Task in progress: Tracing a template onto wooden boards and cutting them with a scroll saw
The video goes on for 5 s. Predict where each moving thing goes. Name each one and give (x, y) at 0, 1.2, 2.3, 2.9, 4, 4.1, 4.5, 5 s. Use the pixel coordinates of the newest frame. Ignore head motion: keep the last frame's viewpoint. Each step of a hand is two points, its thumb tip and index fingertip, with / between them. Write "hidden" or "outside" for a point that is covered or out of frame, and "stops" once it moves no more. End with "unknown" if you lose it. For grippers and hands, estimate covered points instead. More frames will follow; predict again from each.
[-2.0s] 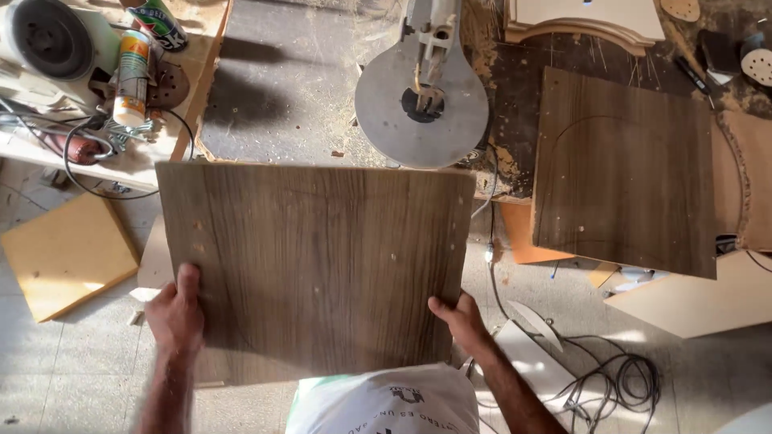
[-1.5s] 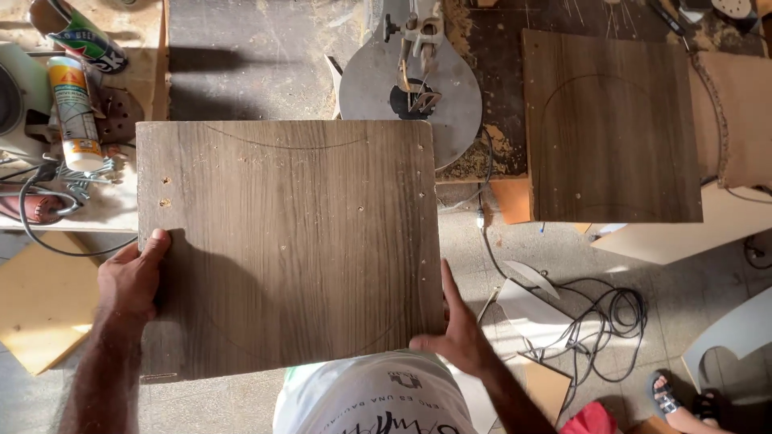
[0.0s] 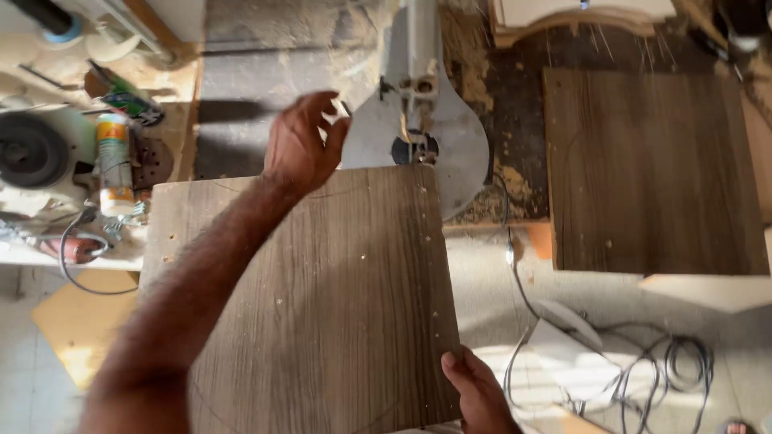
dark wood-grain board with traced outline and chipped holes: (308, 307) (251, 200) (299, 208) (283, 197) (206, 195) (192, 175) (210, 190) (232, 195)
left hand: (341, 115)/(334, 94) (256, 79)/(272, 69) (384, 111)/(358, 108) (389, 101)/(357, 104) outside outside (108, 45)/(108, 48) (372, 118)/(383, 87)
right hand: (448, 352)/(433, 342) (236, 366)/(261, 353) (411, 160)/(433, 173) (411, 149)/(425, 160) (410, 153)/(430, 150) stops

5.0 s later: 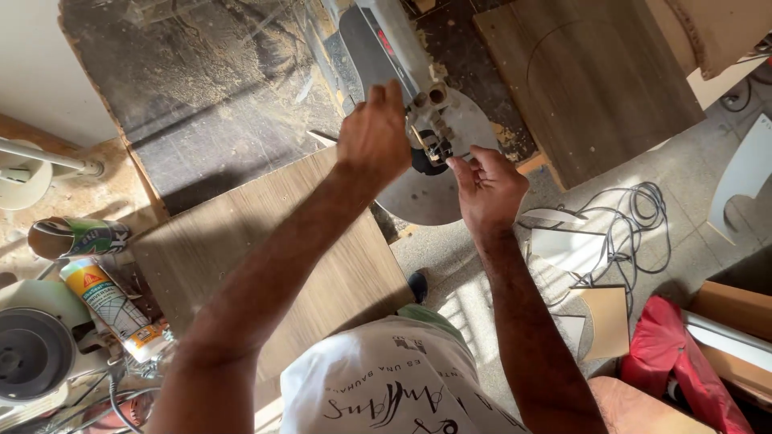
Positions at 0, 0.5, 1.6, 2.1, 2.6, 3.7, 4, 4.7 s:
dark wood-grain board with traced outline and chipped holes: (283, 275) (283, 275) (283, 275) (283, 275) (283, 275) (197, 396) (342, 422) (399, 347)
left hand: (390, 141)/(389, 108) (403, 129)/(397, 132) (406, 122)/(386, 127) (404, 126)/(388, 125) (398, 128)/(391, 126) outside outside outside
right hand: (450, 156)/(469, 148) (450, 159)/(459, 152) (457, 153)/(466, 148) (457, 154)/(467, 144) (408, 274)/(413, 268) outside (518, 414)/(467, 372) (532, 335)/(532, 287)

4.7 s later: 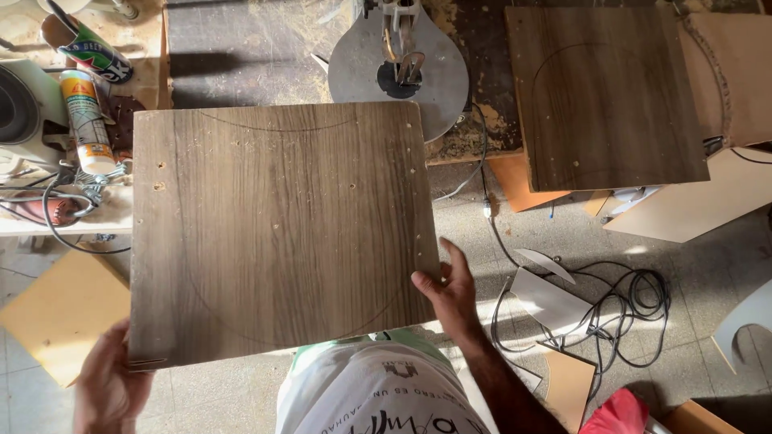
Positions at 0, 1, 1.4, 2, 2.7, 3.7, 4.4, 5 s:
dark wood-grain board with traced outline and chipped holes: (285, 229) (285, 199) (283, 196) (281, 193) (283, 195) (293, 200) (298, 204) (301, 207)
left hand: (119, 326)/(142, 325) (174, 271)/(163, 258) (174, 266)/(163, 283) (170, 263)/(159, 283) (176, 266)/(159, 296) (190, 279)/(182, 285) (199, 285)/(192, 294) (207, 291)/(198, 296)
right hand: (416, 274)/(441, 239) (424, 291)/(441, 248) (422, 289)/(440, 248) (420, 288)/(436, 246) (426, 283)/(442, 244) (436, 277)/(448, 237) (445, 273)/(455, 232) (451, 268)/(460, 230)

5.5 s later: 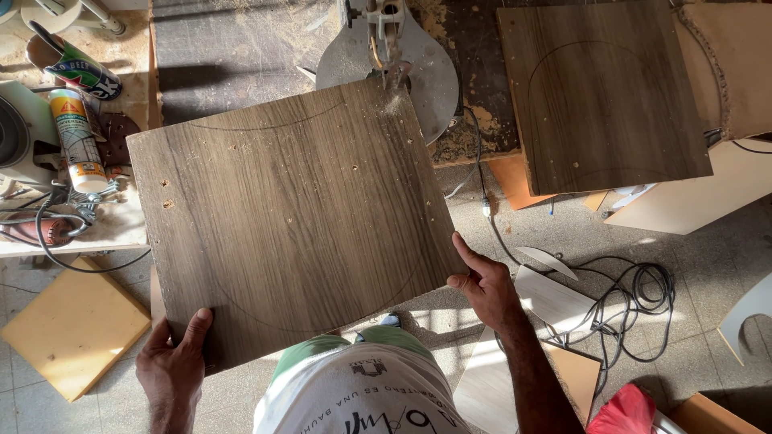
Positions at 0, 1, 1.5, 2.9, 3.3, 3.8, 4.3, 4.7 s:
left hand: (205, 311)/(196, 317) (204, 306)/(196, 312) (207, 305)/(200, 324) (205, 312)/(203, 307) (206, 312)/(168, 284) (207, 312)/(174, 283) (207, 309)/(174, 284) (202, 304)/(170, 275)
right hand: (448, 276)/(456, 236) (447, 273)/(454, 233) (449, 270)/(455, 231) (451, 228)/(456, 206) (454, 225)/(456, 206) stops

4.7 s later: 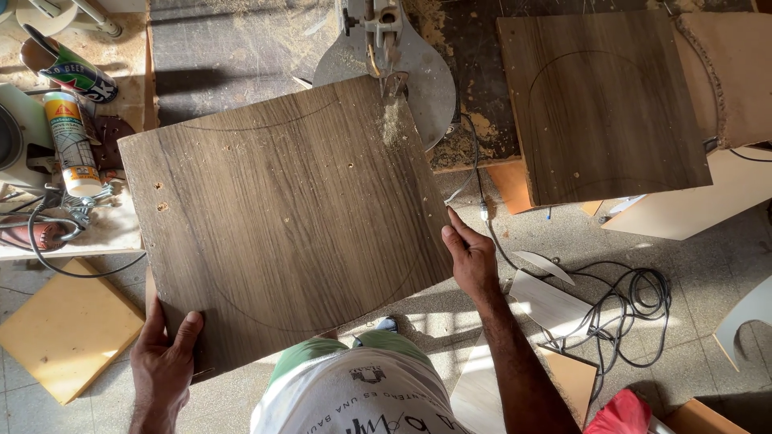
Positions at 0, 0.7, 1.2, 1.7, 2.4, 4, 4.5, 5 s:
dark wood-grain board with traced outline and chipped holes: (292, 222) (293, 221) (293, 219) (291, 216) (283, 209) (287, 208) (285, 217) (294, 229)
left hand: (194, 313)/(162, 283) (198, 315)/(170, 286) (198, 313)/(171, 284) (195, 309)/(168, 281) (182, 297)/(152, 271) unknown

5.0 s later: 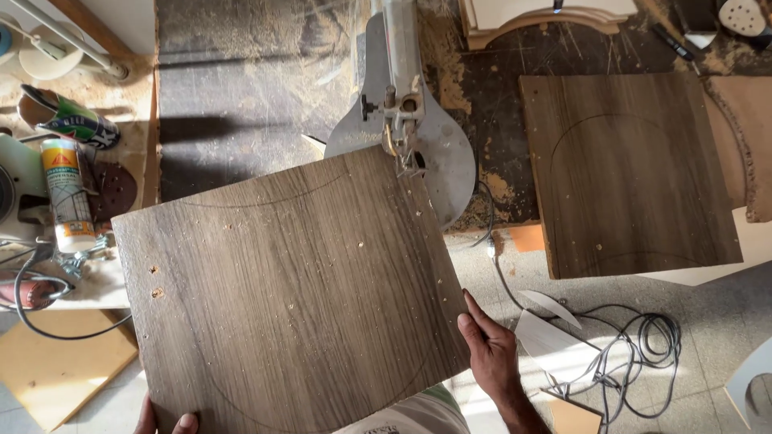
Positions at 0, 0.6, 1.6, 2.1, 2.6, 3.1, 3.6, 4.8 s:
dark wood-grain board with traced outline and chipped holes: (294, 306) (291, 315) (300, 302) (301, 298) (302, 298) (301, 296) (299, 295) (299, 290)
left hand: (190, 417)/(157, 385) (180, 425)/(153, 394) (202, 419)/(163, 398) (206, 419)/(167, 397) (208, 420)/(169, 398) (210, 418)/(172, 394) (207, 415)/(171, 392) unknown
right hand: (462, 319)/(467, 294) (460, 338)/(464, 313) (470, 311)/(474, 287) (470, 304)/(474, 281) (471, 301)/(475, 278) (471, 299)/(475, 276) (470, 300)/(474, 277) (464, 300)/(469, 277)

